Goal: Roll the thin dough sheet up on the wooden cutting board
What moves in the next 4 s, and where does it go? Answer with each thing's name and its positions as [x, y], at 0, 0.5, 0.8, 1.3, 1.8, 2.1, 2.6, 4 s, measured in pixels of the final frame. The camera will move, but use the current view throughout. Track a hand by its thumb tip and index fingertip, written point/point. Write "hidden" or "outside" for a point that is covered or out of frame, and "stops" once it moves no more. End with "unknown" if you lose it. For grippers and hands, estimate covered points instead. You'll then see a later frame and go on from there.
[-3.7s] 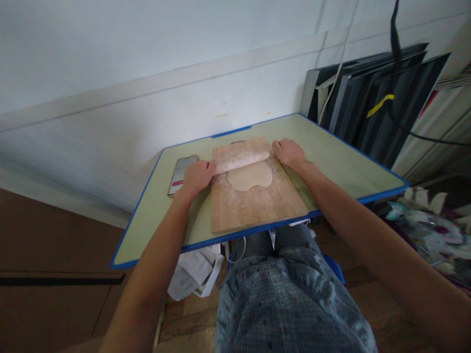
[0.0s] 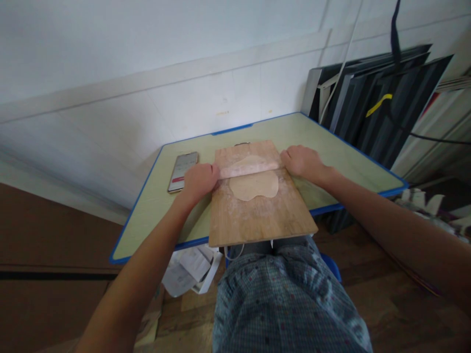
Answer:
wooden rolling pin: [249, 168] [247, 159] [248, 159] [245, 162] [246, 157] [245, 155] [244, 154] [247, 164]

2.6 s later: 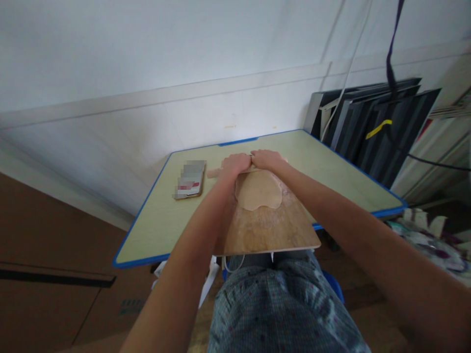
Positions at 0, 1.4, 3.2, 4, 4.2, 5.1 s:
wooden rolling pin: [250, 166] [253, 176] [251, 171] [251, 169] [252, 174] [252, 188]
left hand: [251, 164]/[247, 160] [256, 178]/[252, 170] [252, 171]/[248, 165] [249, 168]/[244, 164] [253, 175]/[248, 169] [248, 210]/[244, 190]
right hand: [253, 158]/[250, 158] [256, 167]/[257, 173] [253, 163]/[254, 168] [254, 159]/[255, 163] unknown

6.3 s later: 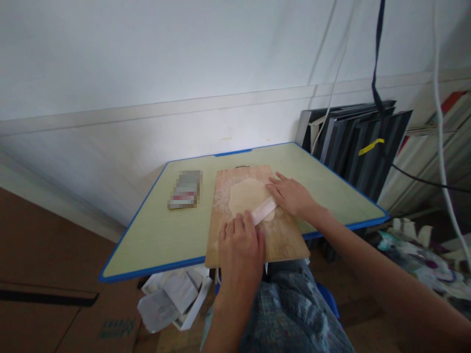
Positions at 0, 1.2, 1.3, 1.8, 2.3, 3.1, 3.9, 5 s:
wooden rolling pin: [261, 212] [258, 209] [253, 207] [258, 213] [251, 203] [250, 204] [251, 207] [253, 210]
right hand: [269, 188]/[265, 187] [257, 186]/[252, 175] [246, 183]/[242, 171] [265, 195]/[260, 187] [242, 183]/[240, 180] [240, 184]/[239, 185] [239, 190]/[236, 188] [248, 195]/[246, 194]

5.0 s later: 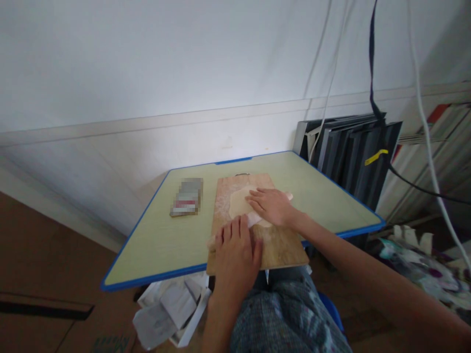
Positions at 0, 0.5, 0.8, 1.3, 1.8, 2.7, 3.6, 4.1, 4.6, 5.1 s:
right hand: [249, 202]/[246, 201] [250, 203]/[245, 198] [241, 197]/[238, 194] [247, 201]/[242, 199] [248, 199]/[246, 199] [248, 197]/[247, 199] [252, 197]/[250, 199] [253, 200]/[250, 202] [257, 205]/[252, 200] [242, 196]/[240, 191]

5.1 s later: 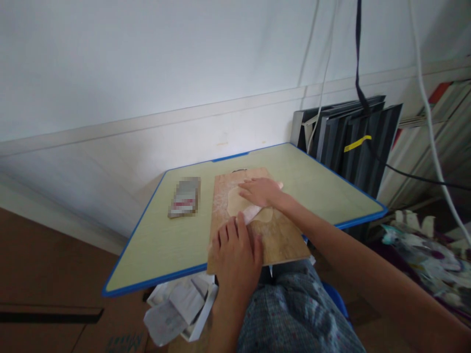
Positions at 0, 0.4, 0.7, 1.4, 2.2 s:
wooden rolling pin: [251, 213] [257, 220] [253, 214] [256, 217] [254, 212]
right hand: [240, 192]/[238, 187] [261, 205]/[254, 198] [246, 195]/[240, 187] [260, 194]/[255, 193] [249, 188]/[248, 189]

